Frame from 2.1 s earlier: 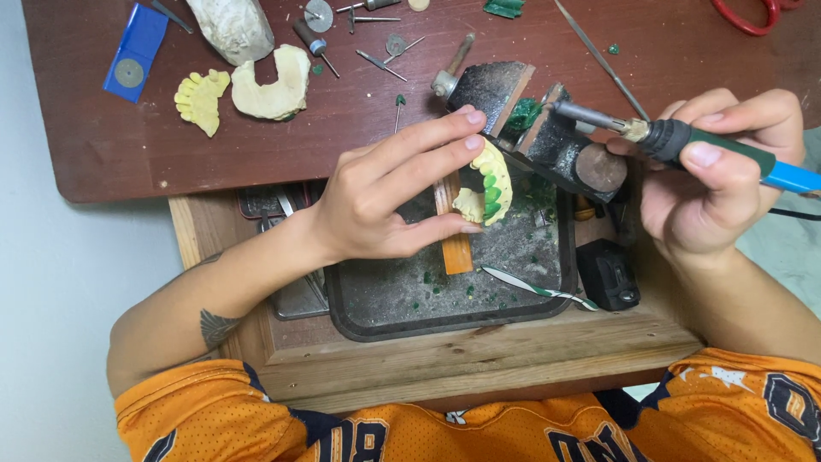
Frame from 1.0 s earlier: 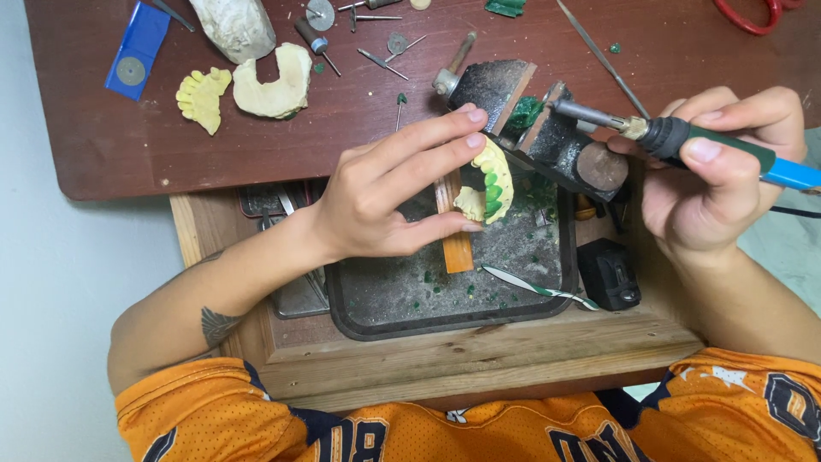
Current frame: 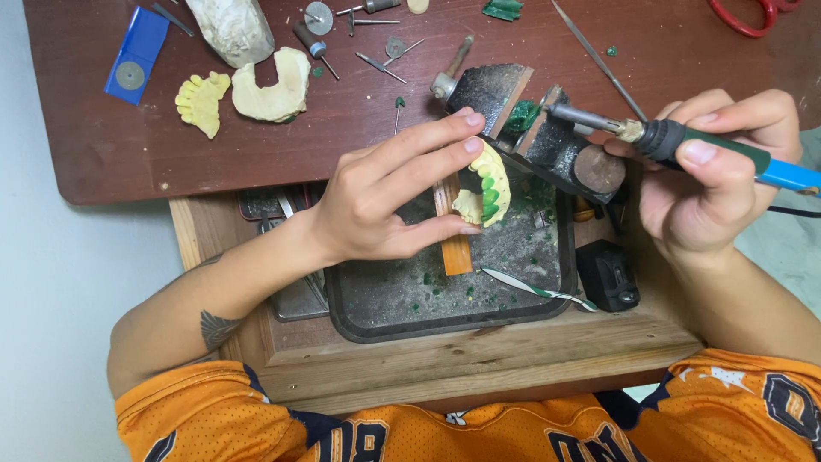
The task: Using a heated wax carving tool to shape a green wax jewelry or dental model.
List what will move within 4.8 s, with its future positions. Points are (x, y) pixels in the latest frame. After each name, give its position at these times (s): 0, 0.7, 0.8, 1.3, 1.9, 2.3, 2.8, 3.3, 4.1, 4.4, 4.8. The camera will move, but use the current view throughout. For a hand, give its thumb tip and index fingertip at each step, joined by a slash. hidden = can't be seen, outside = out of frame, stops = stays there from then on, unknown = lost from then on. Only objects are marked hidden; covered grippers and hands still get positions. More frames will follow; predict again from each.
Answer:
blue and green heated wax pen: (675, 142) (650, 200) stops
right hand: (698, 146)/(721, 121) (656, 219)/(689, 183) (657, 219)/(690, 184) (647, 220)/(682, 186) stops

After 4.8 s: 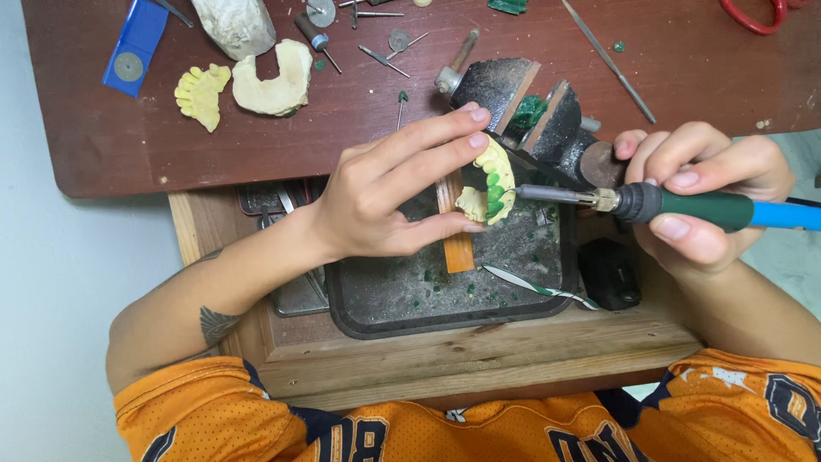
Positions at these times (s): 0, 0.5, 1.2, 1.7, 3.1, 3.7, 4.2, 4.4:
blue and green heated wax pen: (654, 203) (656, 200) (699, 144) (689, 141) (691, 139) (665, 204) (649, 205) (649, 205)
right hand: (656, 218)/(694, 187) (662, 217)/(698, 185) (715, 149)/(739, 126) (707, 146)/(734, 121) (714, 142)/(738, 117) (668, 223)/(706, 184) (652, 225)/(688, 188) (653, 224)/(689, 188)

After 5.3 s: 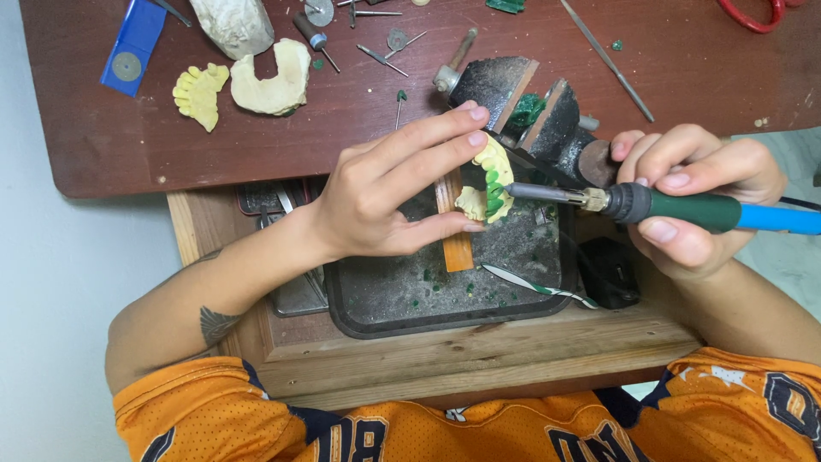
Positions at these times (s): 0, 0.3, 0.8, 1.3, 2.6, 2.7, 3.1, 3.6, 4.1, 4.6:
blue and green heated wax pen: (644, 204) (643, 206) (645, 205) (645, 204) (643, 208) (642, 207) (644, 206) (663, 198) (692, 151) (681, 144)
right hand: (645, 222)/(682, 188) (643, 225)/(683, 191) (644, 223)/(684, 189) (644, 223)/(684, 188) (644, 225)/(684, 191) (643, 226)/(683, 191) (646, 227)/(686, 192) (667, 216)/(703, 180) (712, 154)/(740, 131) (704, 150)/(731, 129)

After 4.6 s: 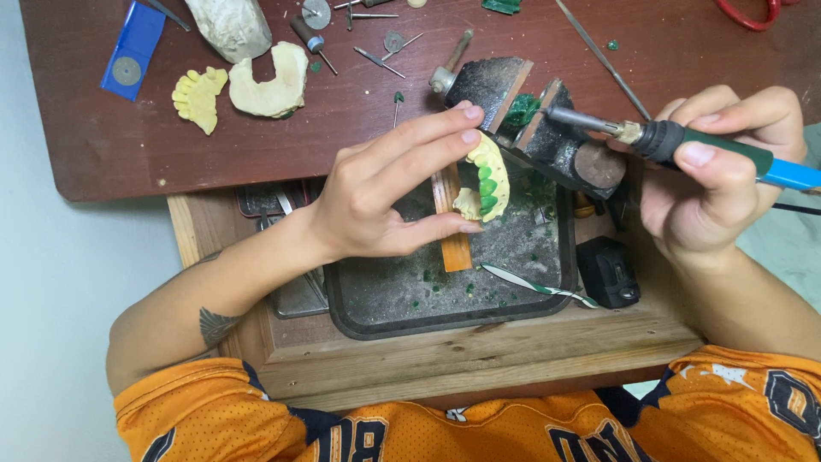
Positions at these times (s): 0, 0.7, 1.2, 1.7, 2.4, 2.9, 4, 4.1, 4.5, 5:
blue and green heated wax pen: (675, 142) (677, 142) (679, 143) (674, 183) (643, 201) (643, 201) (644, 200) (644, 199) (646, 197) (681, 145)
right hand: (697, 148)/(724, 127) (696, 146)/(726, 127) (698, 149)/(724, 127) (682, 199)/(717, 164) (643, 219)/(680, 185) (644, 219)/(684, 183) (645, 218)/(685, 182) (646, 216)/(687, 183) (647, 216)/(685, 180) (698, 147)/(725, 125)

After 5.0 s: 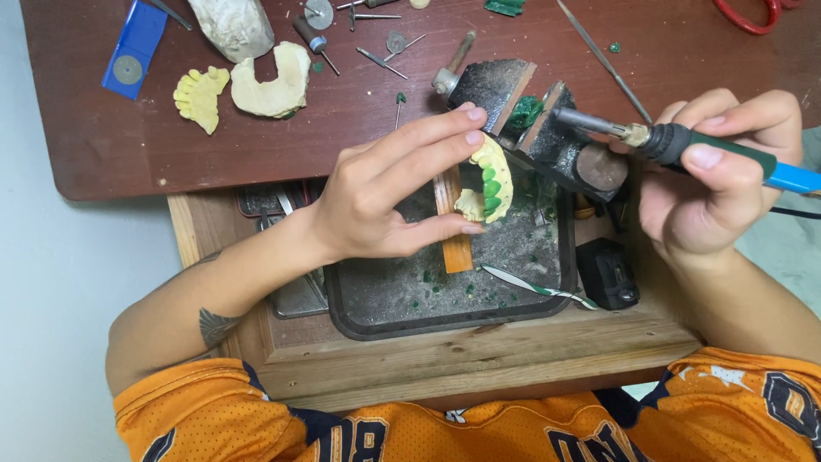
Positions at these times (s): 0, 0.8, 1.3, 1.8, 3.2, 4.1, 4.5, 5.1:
blue and green heated wax pen: (682, 146) (677, 143) (679, 143) (666, 191) (640, 198) stops
right hand: (699, 148)/(726, 127) (697, 143)/(722, 125) (700, 148)/(725, 127) (670, 208)/(706, 170) (641, 216)/(681, 183) (647, 215)/(686, 182) (642, 214)/(682, 180) (640, 220)/(678, 185)

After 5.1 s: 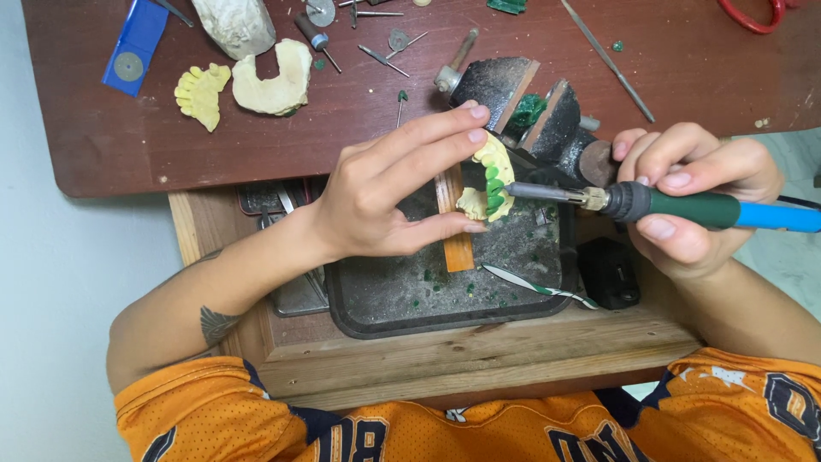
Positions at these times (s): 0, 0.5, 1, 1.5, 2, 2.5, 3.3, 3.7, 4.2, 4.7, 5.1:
blue and green heated wax pen: (643, 201) (643, 200) (693, 169) (684, 146) (682, 145) (681, 146) (652, 201) stops
right hand: (643, 220)/(683, 185) (643, 218)/(684, 184) (708, 179)/(733, 148) (706, 150)/(731, 130) (705, 151)/(730, 131) (702, 151)/(730, 131) (654, 217)/(691, 184) stops

